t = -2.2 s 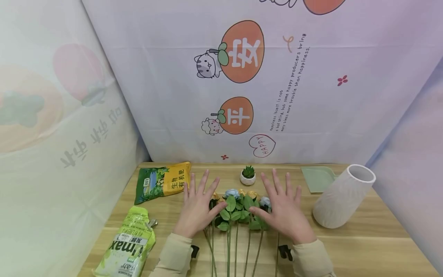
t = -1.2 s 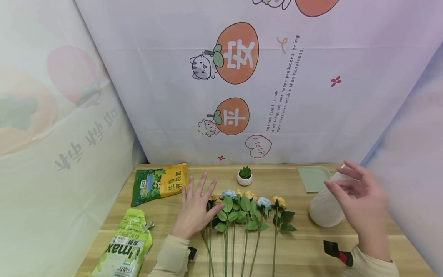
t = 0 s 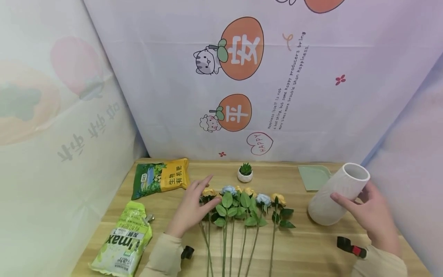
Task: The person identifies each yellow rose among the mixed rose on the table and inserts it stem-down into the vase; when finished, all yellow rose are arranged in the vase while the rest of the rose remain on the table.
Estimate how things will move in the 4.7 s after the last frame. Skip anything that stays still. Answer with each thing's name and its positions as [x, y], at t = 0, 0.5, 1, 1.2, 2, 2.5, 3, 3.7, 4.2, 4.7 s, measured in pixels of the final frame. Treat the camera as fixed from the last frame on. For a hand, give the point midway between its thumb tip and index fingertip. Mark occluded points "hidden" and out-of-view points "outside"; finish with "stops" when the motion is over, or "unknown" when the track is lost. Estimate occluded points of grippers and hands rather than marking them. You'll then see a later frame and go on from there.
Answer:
yellow rose: [208, 192] [208, 192] [210, 195] [210, 195] [208, 179] [230, 146] [262, 104] [326, 68] [351, 61] [354, 80]
left hand: [220, 188] [212, 216] [219, 225] [219, 227] [217, 214] [236, 183] [272, 147] [334, 123] [363, 118] [362, 132]

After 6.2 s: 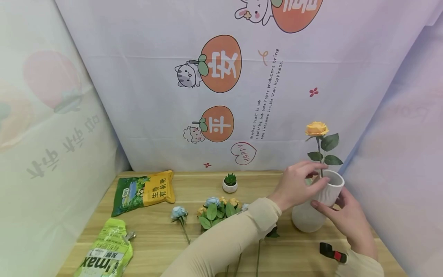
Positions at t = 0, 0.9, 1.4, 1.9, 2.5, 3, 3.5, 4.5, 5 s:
yellow rose: [317, 129] [331, 147] [333, 169] stops
left hand: [333, 174] [332, 180] [325, 180] [312, 183] [281, 198] [243, 209] [220, 217] [214, 236] [211, 247]

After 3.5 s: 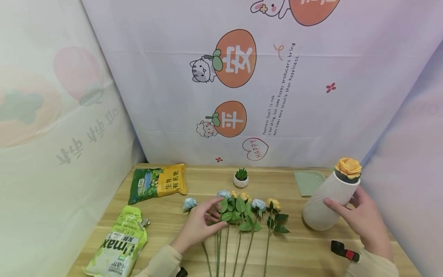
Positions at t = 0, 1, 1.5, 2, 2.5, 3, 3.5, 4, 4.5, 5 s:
left hand: [230, 211] [224, 229] [221, 239] [226, 238] [227, 240] [224, 241] [220, 237] [218, 237] [217, 236] [216, 233]

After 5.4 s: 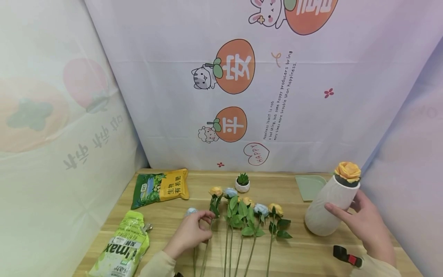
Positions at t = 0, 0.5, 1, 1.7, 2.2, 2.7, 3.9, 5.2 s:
yellow rose: [216, 192] [225, 172] [260, 140] [303, 98] [318, 79] [327, 87] [326, 122] [336, 148]
left hand: [217, 227] [228, 207] [267, 182] [316, 148] [340, 128] [342, 132] [342, 160] [325, 177]

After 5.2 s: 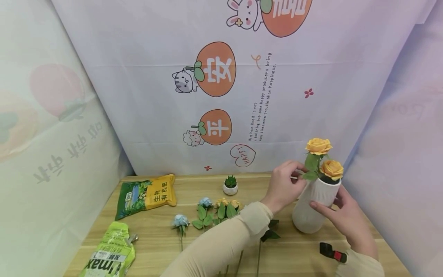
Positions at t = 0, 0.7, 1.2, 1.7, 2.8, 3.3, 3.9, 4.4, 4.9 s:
yellow rose: [264, 211] [264, 211] [264, 211] [264, 211] [264, 211] [263, 211] [264, 210] [266, 205] [268, 189]
left hand: [308, 175] [296, 183] [283, 197] [275, 210] [273, 247] [272, 250] [270, 249] [271, 244] [274, 230]

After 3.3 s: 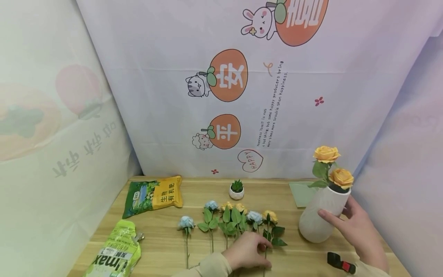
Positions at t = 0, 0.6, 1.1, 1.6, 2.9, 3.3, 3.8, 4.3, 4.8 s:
yellow rose: [270, 216] [271, 215] [273, 210] [276, 194] [317, 105] [316, 89] [315, 92] [319, 103] [318, 124]
left hand: [277, 257] [276, 255] [277, 251] [280, 236] [330, 161] [337, 143] [334, 142] [335, 152] [336, 170]

